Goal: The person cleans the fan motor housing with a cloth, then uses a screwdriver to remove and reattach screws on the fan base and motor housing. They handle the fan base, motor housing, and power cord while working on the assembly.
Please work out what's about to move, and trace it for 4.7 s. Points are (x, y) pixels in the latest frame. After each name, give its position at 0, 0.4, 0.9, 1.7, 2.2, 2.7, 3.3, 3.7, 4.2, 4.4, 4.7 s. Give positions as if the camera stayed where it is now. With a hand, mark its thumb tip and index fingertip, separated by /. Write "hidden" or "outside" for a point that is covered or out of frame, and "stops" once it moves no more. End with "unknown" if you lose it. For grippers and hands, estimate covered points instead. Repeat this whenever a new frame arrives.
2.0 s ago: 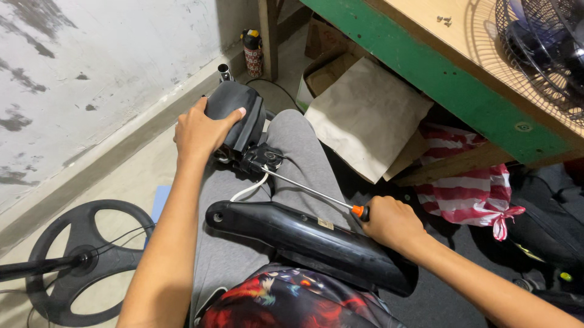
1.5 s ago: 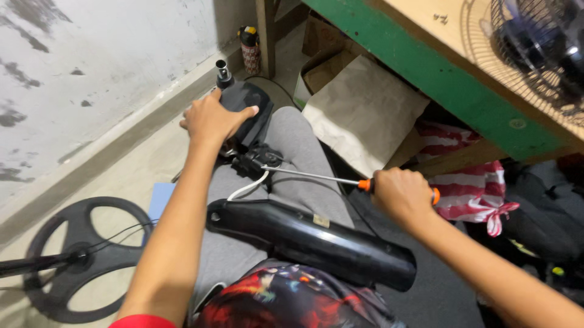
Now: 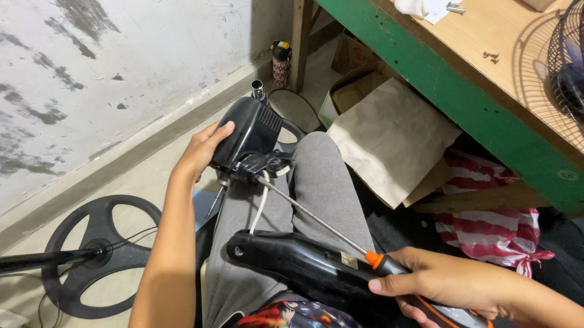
orange and black screwdriver: (370, 256) (388, 249) (388, 243) (394, 239) (387, 236) (382, 229) (386, 221) (392, 220) (404, 215) (397, 220) (389, 221)
black fan motor housing: (246, 135) (269, 136) (274, 128) (268, 128) (270, 128) (269, 126) (263, 122) stops
left hand: (232, 125)/(231, 120) (273, 127)/(251, 117) (288, 182)/(290, 151) (298, 187)/(305, 170) (304, 188)/(308, 166) (306, 185)/(309, 167) (304, 182)/(307, 161) (306, 178)/(307, 158) (306, 183)/(309, 161) stops
right hand: (373, 286)/(387, 285) (389, 279)/(408, 283) (386, 265)/(401, 256) (399, 247)/(410, 246) (391, 236)/(415, 264) (384, 232)/(420, 259) (387, 227)/(400, 239) (389, 224)/(408, 238) (399, 221)/(426, 225) (397, 229)/(421, 243) (391, 228)/(427, 253)

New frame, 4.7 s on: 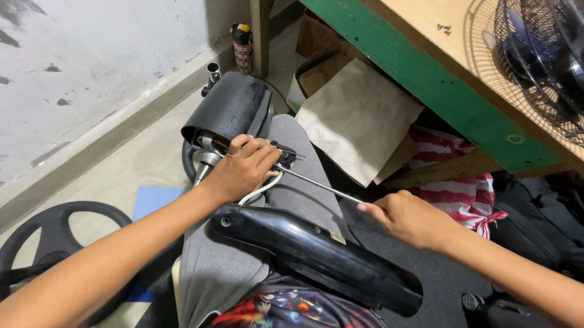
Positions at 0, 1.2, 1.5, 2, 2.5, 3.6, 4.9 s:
orange and black screwdriver: (360, 202) (374, 207) (372, 208) (374, 208) (371, 206) (416, 157) outside
black fan motor housing: (227, 112) (232, 112) (234, 112) (231, 114) (233, 114) (228, 107) (204, 106)
left hand: (275, 175)/(278, 152) (285, 175)/(284, 163) (278, 176)/(283, 151) (268, 176)/(274, 156) (265, 174)/(274, 156) (261, 164)/(267, 140) (229, 153)/(221, 134)
right hand: (361, 209)/(396, 229) (385, 226)/(389, 197) (392, 227)/(406, 211) (399, 227)/(409, 209) (397, 227)/(396, 215) (408, 188)/(413, 195) (449, 7)/outside

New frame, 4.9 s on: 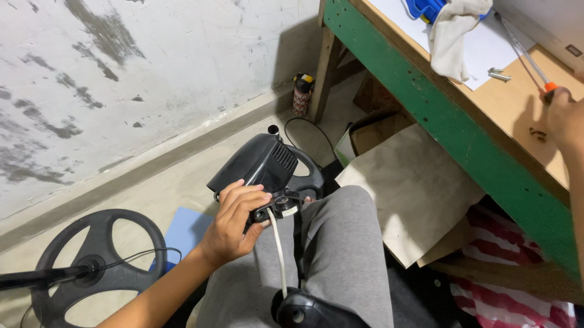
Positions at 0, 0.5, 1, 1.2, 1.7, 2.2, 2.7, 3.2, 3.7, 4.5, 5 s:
black fan motor housing: (255, 169) (248, 170) (253, 177) (251, 178) (243, 179) (245, 173) (282, 186) (297, 213) (303, 215) (303, 224) (303, 224)
black fan column with buttons: (318, 313) (318, 313) (339, 305) (361, 302) (336, 305) (344, 307) (365, 317) (380, 320) (386, 316) outside outside
left hand: (270, 221)/(266, 201) (264, 217)/(258, 198) (285, 233)/(282, 212) (283, 233)/(282, 212) (275, 242)/(283, 222) (277, 249)/(289, 219) (302, 243)/(320, 228) (309, 267)/(329, 256) (301, 310)/(356, 252) outside outside
right hand: (540, 93)/(562, 82) (372, 309)/(350, 274) outside/(324, 303) outside/(341, 289) outside/(336, 294) outside/(340, 291) outside/(360, 305) outside outside outside outside

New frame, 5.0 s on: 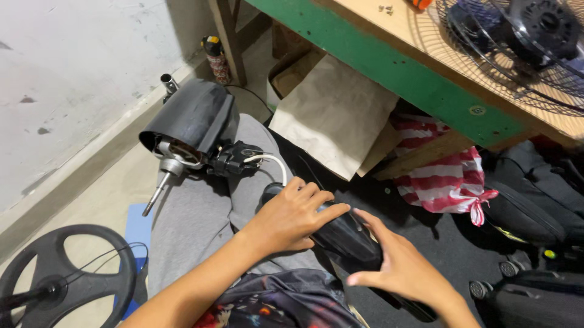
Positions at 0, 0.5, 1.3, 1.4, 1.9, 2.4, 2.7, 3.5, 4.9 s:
black fan column with buttons: (351, 244) (353, 238) (362, 230) (361, 229) (363, 222) (360, 224) (356, 218) (348, 222) (348, 221)
white power cord: (275, 159) (285, 160) (282, 164) (281, 163) (286, 161) (283, 163) (285, 168) (271, 176) (273, 170)
left hand: (309, 236)/(347, 205) (270, 168)/(277, 153) (267, 163)/(266, 160) (267, 163)/(266, 160) (266, 165)/(264, 163) (272, 165)/(256, 162) (275, 176)/(264, 170) (261, 181)/(261, 174) (257, 175)/(257, 169)
right hand: (353, 275)/(358, 215) (352, 267)/(345, 206) (362, 255)/(360, 201) (362, 255)/(360, 200) (359, 244)/(361, 197) (359, 247)/(360, 199) (355, 239)/(356, 193) (344, 245)/(342, 196) (346, 243)/(344, 197)

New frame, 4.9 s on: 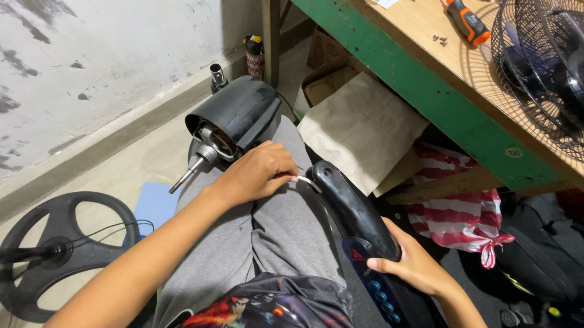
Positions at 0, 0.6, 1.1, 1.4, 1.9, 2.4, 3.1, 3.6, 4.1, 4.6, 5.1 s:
black fan column with buttons: (371, 244) (362, 247) (346, 253) (343, 254) (345, 254) (346, 254) stops
right hand: (368, 267)/(369, 219) (359, 269)/(359, 223) (347, 299)/(362, 228) (347, 303)/(361, 228) (350, 306)/(365, 235) (356, 317)/(365, 235) (352, 318)/(364, 236) (349, 308)/(364, 235) (349, 291)/(367, 238) (360, 275)/(366, 237) (358, 275)/(361, 234)

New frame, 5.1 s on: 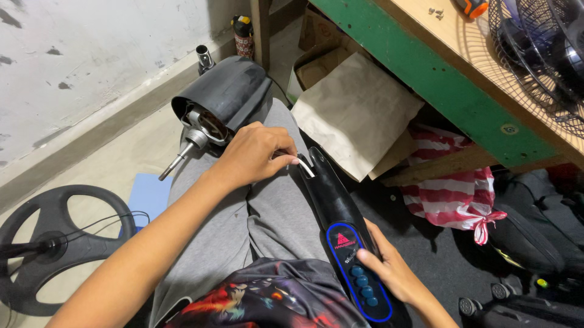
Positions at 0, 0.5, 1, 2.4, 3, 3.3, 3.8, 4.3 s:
white power cord: (303, 164) (304, 166) (306, 164) (306, 164) (309, 162) (310, 163) (312, 151) (312, 151)
left hand: (296, 163)/(290, 157) (298, 165)/(290, 156) (299, 162)/(291, 155) (300, 162)/(291, 155) (301, 155)/(293, 149) (301, 154)/(294, 150) (296, 135)/(286, 134) (295, 136)/(285, 134)
right hand: (355, 259)/(357, 219) (355, 298)/(356, 216) (362, 297)/(360, 218) (357, 295)/(365, 226) (369, 262)/(368, 229) (370, 262)/(367, 229) (364, 273)/(364, 231) (357, 286)/(361, 233)

